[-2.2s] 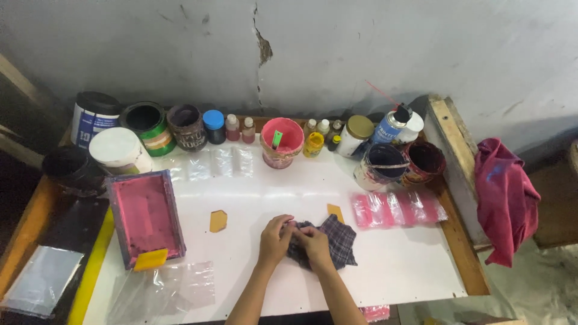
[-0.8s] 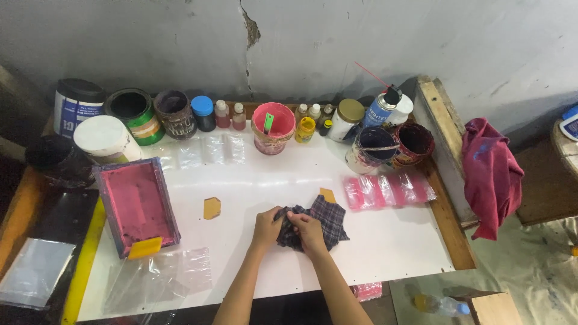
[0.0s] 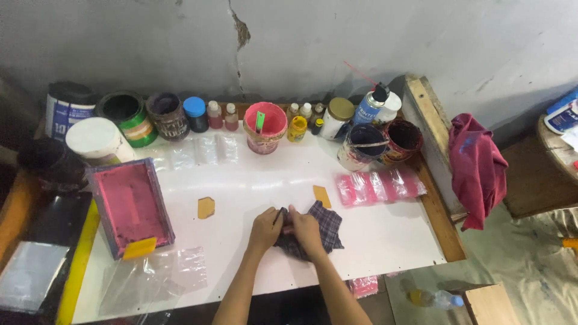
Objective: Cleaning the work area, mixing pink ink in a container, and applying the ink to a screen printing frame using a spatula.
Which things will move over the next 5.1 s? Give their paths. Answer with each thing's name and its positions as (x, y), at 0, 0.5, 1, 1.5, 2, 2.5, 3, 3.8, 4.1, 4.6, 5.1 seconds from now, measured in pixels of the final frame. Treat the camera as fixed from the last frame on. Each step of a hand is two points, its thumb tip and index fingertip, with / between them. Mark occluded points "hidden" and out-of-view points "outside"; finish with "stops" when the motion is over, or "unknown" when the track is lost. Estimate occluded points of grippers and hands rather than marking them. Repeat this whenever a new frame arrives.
dark plaid cloth: (312, 229) (348, 242) (375, 234) stops
pink ink tub: (265, 128) (265, 128) (265, 123) (259, 114) stops
strip of clear plastic bags: (191, 152) (191, 152) (191, 152) (191, 152) (191, 152) (190, 153) (188, 155) (224, 182) (233, 179) (274, 187) (276, 184)
left hand: (282, 212)/(281, 223) (269, 200)/(269, 195) (279, 148)/(276, 142) (274, 143)/(273, 142) (251, 157)/(245, 150) (229, 160)/(232, 157) (229, 165)/(223, 161) (269, 201)/(261, 176) (259, 192)/(255, 175) (223, 194)/(223, 181) (235, 190)/(224, 192)
right hand: (285, 207)/(284, 224) (318, 238)/(321, 227) (328, 231)/(330, 221) (296, 231)/(293, 222) (295, 230)/(292, 221) (295, 231)/(293, 222) (292, 223)/(290, 213) (270, 181)/(269, 183) (273, 187)/(271, 183) (310, 196)/(310, 192) (311, 195)/(325, 181)

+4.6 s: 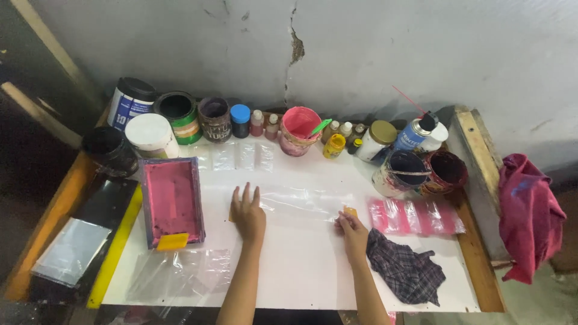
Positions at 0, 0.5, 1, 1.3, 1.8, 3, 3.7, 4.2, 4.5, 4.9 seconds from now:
left hand: (255, 202)/(257, 189) (267, 199)/(256, 200) (261, 204)/(255, 192) (255, 206)/(255, 195) (260, 203)/(262, 198) (256, 209)/(252, 195) (275, 208)/(278, 204) (331, 217)/(331, 205) (333, 215)/(333, 204) (319, 208)/(319, 196)
right hand: (341, 217)/(341, 213) (343, 217)/(359, 205) (344, 217)/(344, 204) (342, 217)/(343, 205) (343, 210)/(341, 200) (350, 214)/(348, 200) (345, 214)/(344, 208) (346, 215)/(346, 207) (347, 213)/(348, 207) (343, 211)/(343, 204)

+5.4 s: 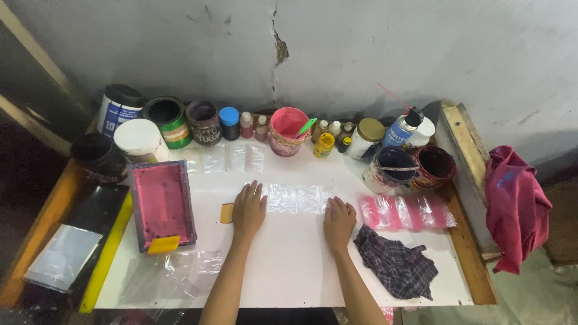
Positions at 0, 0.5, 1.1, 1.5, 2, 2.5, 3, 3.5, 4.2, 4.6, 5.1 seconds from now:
strip of clear plastic bags: (294, 199) (276, 199) stops
pink screen printing frame: (163, 205) (163, 205) (163, 205) (163, 205) (163, 204) (173, 203) (285, 191) (324, 195) (324, 199) (326, 199) (320, 201)
left hand: (265, 196)/(260, 186) (263, 205)/(258, 193) (256, 208)/(251, 199) (262, 207)/(260, 196) (164, 223)/(137, 215) (135, 226)/(136, 220) (265, 209)/(261, 200) (309, 213)/(305, 199) (311, 216)/(306, 205) stops
right hand: (329, 206)/(329, 202) (330, 207)/(331, 203) (331, 207)/(333, 202) (337, 206)/(339, 202) (264, 209)/(265, 203) (194, 230)/(195, 219) (308, 217)/(310, 207) (346, 217)/(347, 208) (350, 216)/(348, 212) (355, 217)/(352, 211) (305, 136)/(325, 125)

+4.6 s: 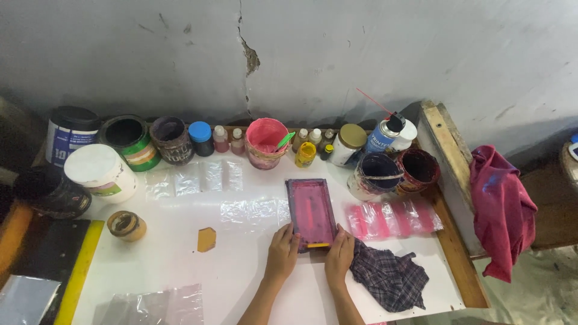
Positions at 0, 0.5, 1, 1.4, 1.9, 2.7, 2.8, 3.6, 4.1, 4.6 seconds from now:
green-handled spatula: (284, 142) (284, 142) (295, 141) (342, 208) (333, 237) (339, 193) (324, 171) (280, 150) stops
yellow squeegee: (318, 245) (318, 245) (318, 245) (318, 245) (318, 245) (318, 245) (318, 245) (318, 245) (312, 242) (310, 200)
left hand: (298, 236)/(292, 222) (293, 235)/(291, 222) (290, 234)/(286, 221) (288, 234)/(284, 222) (287, 234)/(283, 221) (285, 235)/(283, 222) (285, 235)/(284, 222) (322, 265)/(295, 217) (321, 254)/(294, 214) (325, 254)/(295, 213)
right hand: (343, 233)/(340, 224) (285, 154)/(305, 138) (317, 141)/(315, 139) (366, 223)/(357, 219) (348, 254)/(343, 246) (371, 222)/(365, 216) (337, 199)/(340, 192) (306, 231)/(311, 221) (312, 246)/(308, 240) (310, 202)/(306, 198)

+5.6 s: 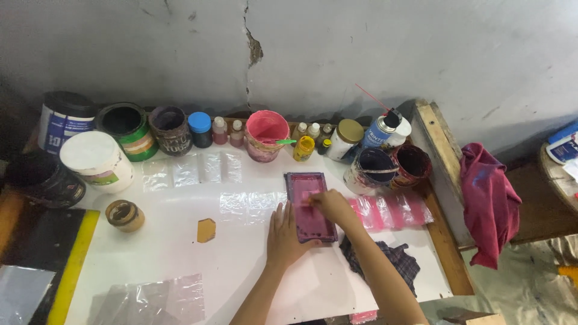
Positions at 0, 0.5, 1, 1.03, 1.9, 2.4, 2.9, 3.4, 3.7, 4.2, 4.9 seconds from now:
yellow squeegee: (309, 200) (305, 204) (309, 225) (308, 221) (311, 223) (312, 209) (312, 196) (310, 184) (307, 185) (301, 183) (305, 221)
right hand: (313, 204)/(308, 203) (303, 204)/(305, 207) (313, 228)/(306, 226) (313, 223)/(307, 221) (317, 228)/(312, 224) (312, 207)/(314, 209) (313, 199)/(317, 204) (314, 185)/(314, 196) (308, 188)/(311, 197) (300, 182)/(298, 183) (308, 225)/(311, 227)

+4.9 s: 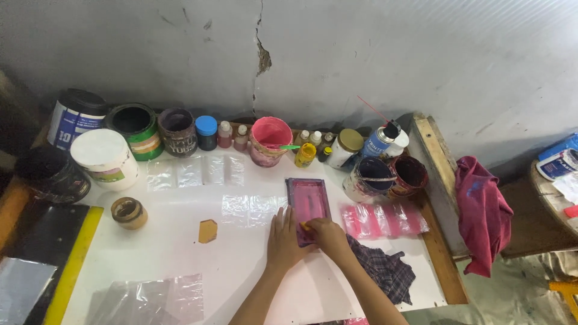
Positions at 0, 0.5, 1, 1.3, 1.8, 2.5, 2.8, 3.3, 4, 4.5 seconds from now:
yellow squeegee: (305, 226) (309, 195) (309, 209) (311, 221) (314, 202) (309, 218) (311, 229) (312, 216) (314, 198) hidden
right hand: (308, 230)/(310, 232) (311, 194)/(308, 196) (309, 209)/(312, 214) (313, 227)/(313, 225) (311, 202)/(309, 201) (307, 218)/(311, 222) (311, 234)/(308, 230) (306, 217)/(309, 218) (313, 199)/(316, 205) (314, 200)/(313, 203)

